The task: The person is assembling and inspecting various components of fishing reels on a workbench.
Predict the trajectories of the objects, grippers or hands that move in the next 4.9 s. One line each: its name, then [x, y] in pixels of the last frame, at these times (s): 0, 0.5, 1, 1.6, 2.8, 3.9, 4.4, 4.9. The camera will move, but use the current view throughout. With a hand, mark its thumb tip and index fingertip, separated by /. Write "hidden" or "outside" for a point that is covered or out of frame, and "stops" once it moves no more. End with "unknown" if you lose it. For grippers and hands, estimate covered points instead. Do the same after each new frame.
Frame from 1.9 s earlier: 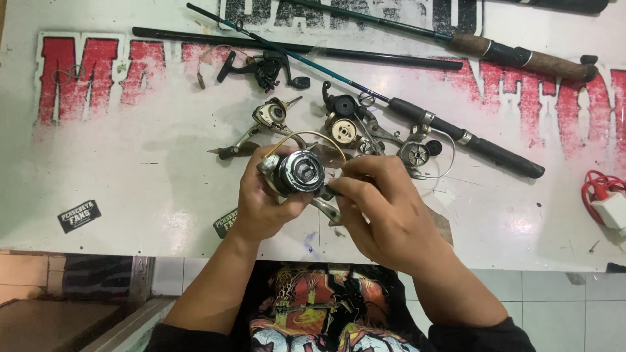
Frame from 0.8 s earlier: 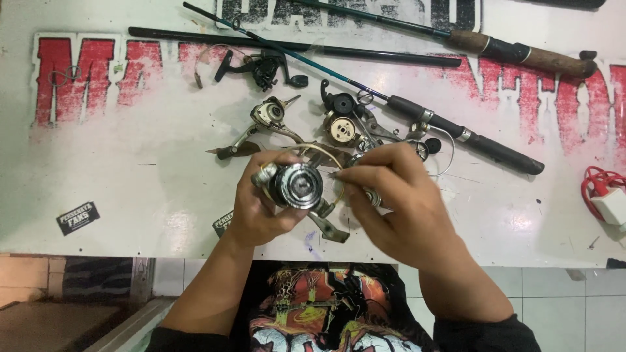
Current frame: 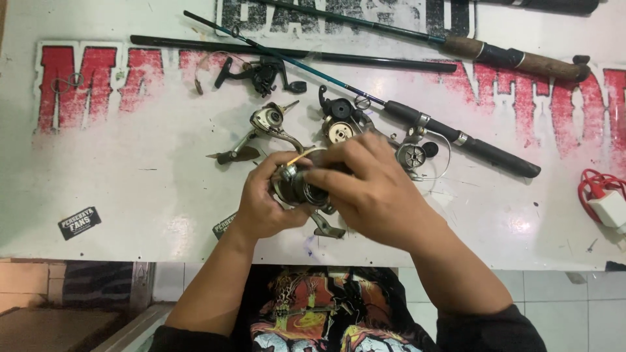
silver spinning reel with gold bail: [298, 186] [299, 187] [299, 191] [289, 175] [281, 166] [268, 161] [262, 155] [262, 153]
folded piece of brown sandpaper: [331, 167] [333, 166] [350, 165] [352, 163] [336, 196] [337, 186] [334, 185] hidden
left hand: [313, 209]/[305, 164] [312, 209]/[303, 165] [309, 208]/[301, 167] [266, 169]/[284, 144] [257, 137]/[316, 142] [295, 180]/[253, 121] [287, 162]/[226, 122] [291, 162]/[282, 133]
right hand: [327, 178]/[309, 171] [319, 177]/[309, 168] [335, 173]/[321, 164] [360, 167]/[345, 152] [311, 196]/[309, 182] [315, 204]/[317, 169] [309, 181]/[311, 161] [307, 175]/[306, 156]

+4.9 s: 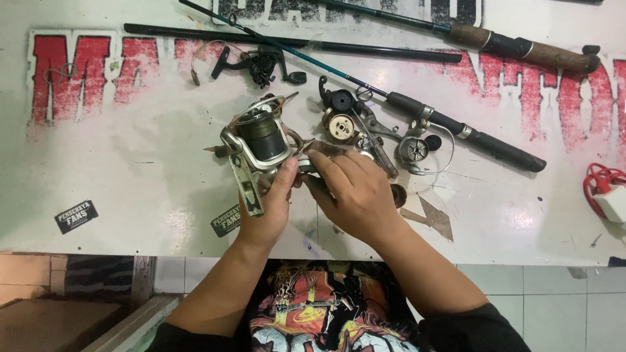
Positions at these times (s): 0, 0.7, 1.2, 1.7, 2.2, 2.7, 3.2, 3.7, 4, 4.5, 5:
silver spinning reel with gold bail: [264, 153] [270, 160] [273, 159] [273, 161] [274, 159] [272, 159] [271, 158] [269, 159] [274, 159] [276, 167] [272, 170]
folded piece of brown sandpaper: hidden hidden hidden [330, 202] [330, 200] [337, 197] [332, 196] [330, 196] [340, 193] stops
left hand: [293, 161]/[284, 132] [298, 177]/[239, 120] [306, 174]/[246, 118] [304, 176]/[245, 115] [307, 174]/[245, 113] [301, 180]/[265, 121] [294, 182]/[275, 132] [282, 181]/[287, 135] [276, 178]/[299, 135] [291, 187]/[265, 126] [296, 182]/[252, 115]
right hand: [309, 175]/[309, 155] [310, 181]/[313, 165] [315, 177]/[316, 162] [312, 179]/[316, 164] [316, 176]/[316, 162] [314, 183]/[314, 167] [309, 184]/[308, 172] [299, 193]/[302, 182] [308, 193]/[304, 179] [311, 200]/[311, 188] [307, 198]/[315, 188]

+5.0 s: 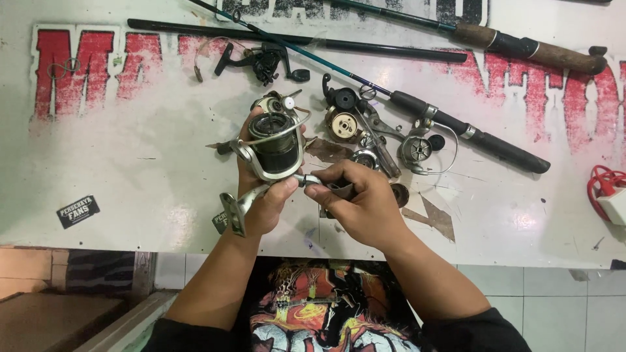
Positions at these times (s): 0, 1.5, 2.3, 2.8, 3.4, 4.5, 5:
silver spinning reel with gold bail: [274, 163] [279, 166] [270, 154] stops
folded piece of brown sandpaper: [340, 190] [342, 193] [337, 178] [319, 182] [331, 180] [323, 183] [326, 181]
left hand: [298, 176]/[254, 107] [298, 188]/[268, 110] [299, 161]/[250, 108] [292, 156]/[234, 117] [294, 164]/[268, 115] [298, 163]/[240, 119] [299, 159]/[246, 113]
right hand: [309, 192]/[317, 182] [322, 201]/[312, 203] [305, 185]/[312, 160] [312, 164]/[320, 156] [309, 171]/[309, 166] [308, 176]/[318, 163] [312, 169]/[319, 165]

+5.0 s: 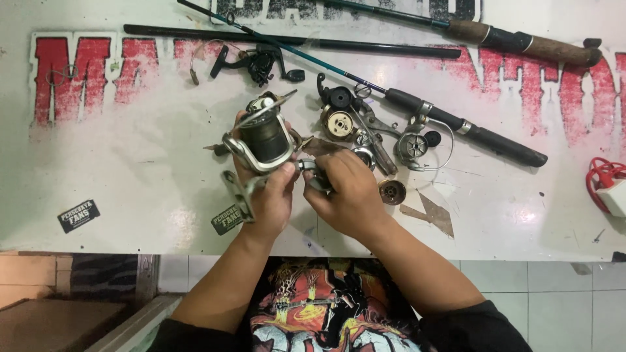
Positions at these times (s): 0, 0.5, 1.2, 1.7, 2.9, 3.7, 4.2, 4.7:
silver spinning reel with gold bail: [264, 153] [265, 149] [265, 149] [275, 166] [279, 165] [280, 165] [265, 154] [273, 154]
folded piece of brown sandpaper: [322, 182] [327, 181] [338, 178] [355, 172] [331, 156] [338, 188] [342, 208] [346, 191]
left hand: [295, 161]/[242, 116] [284, 167]/[262, 114] [274, 169]/[262, 117] [254, 158]/[292, 139] [271, 164]/[290, 149] [283, 169]/[286, 137] [261, 148]/[266, 124] [264, 147]/[273, 123]
right hand: [308, 170]/[315, 166] [307, 184]/[301, 175] [320, 191]/[316, 166] [345, 172]/[336, 154] [344, 165]/[330, 157] [336, 163]/[313, 154] [308, 243]/[304, 187] [327, 210]/[320, 179]

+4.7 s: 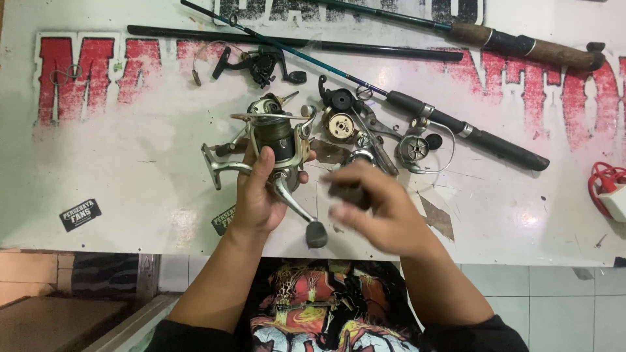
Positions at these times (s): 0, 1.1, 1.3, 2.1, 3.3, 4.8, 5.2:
silver spinning reel with gold bail: [276, 156] [283, 165] [287, 167] [296, 167] [304, 190] [289, 168] [286, 168]
folded piece of brown sandpaper: [348, 194] [340, 179] [365, 166] hidden hidden [350, 167] [352, 173]
left hand: [267, 149]/[276, 125] [273, 160]/[287, 136] [280, 165]/[293, 133] [322, 211]/[295, 125] [321, 222]/[308, 163] [278, 165]/[301, 146] [269, 159]/[304, 151]
right hand: [330, 212]/[323, 182] [326, 180]/[311, 178] [352, 160]/[349, 141] [312, 193]/[304, 170] [358, 187]/[342, 181] [330, 173]/[335, 147] [334, 170]/[319, 159]

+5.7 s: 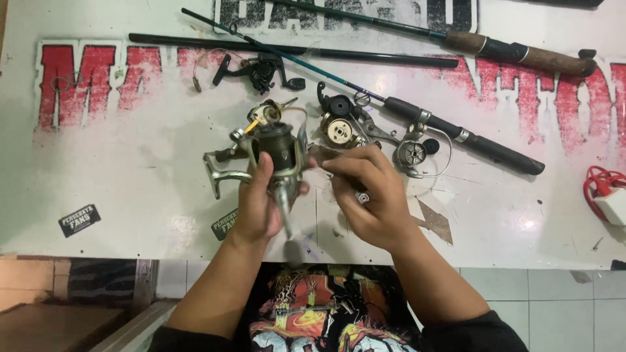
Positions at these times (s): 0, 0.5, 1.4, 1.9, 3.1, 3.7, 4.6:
silver spinning reel with gold bail: [276, 164] [271, 147] [276, 156] [272, 159] [272, 156] [276, 155] [311, 171]
folded piece of brown sandpaper: [352, 181] [358, 175] [369, 154] [385, 162] [389, 162] [377, 173] [360, 186]
left hand: [267, 150]/[288, 130] [283, 164]/[267, 122] [308, 186]/[248, 126] [300, 187]/[239, 134] [284, 178]/[254, 126] [267, 154]/[276, 131] [294, 181]/[308, 152]
right hand: [341, 175]/[326, 163] [336, 179]/[337, 166] [346, 160]/[365, 128] [359, 164]/[378, 131] [360, 163]/[379, 129] [322, 248]/[326, 218] [325, 189]/[338, 164]

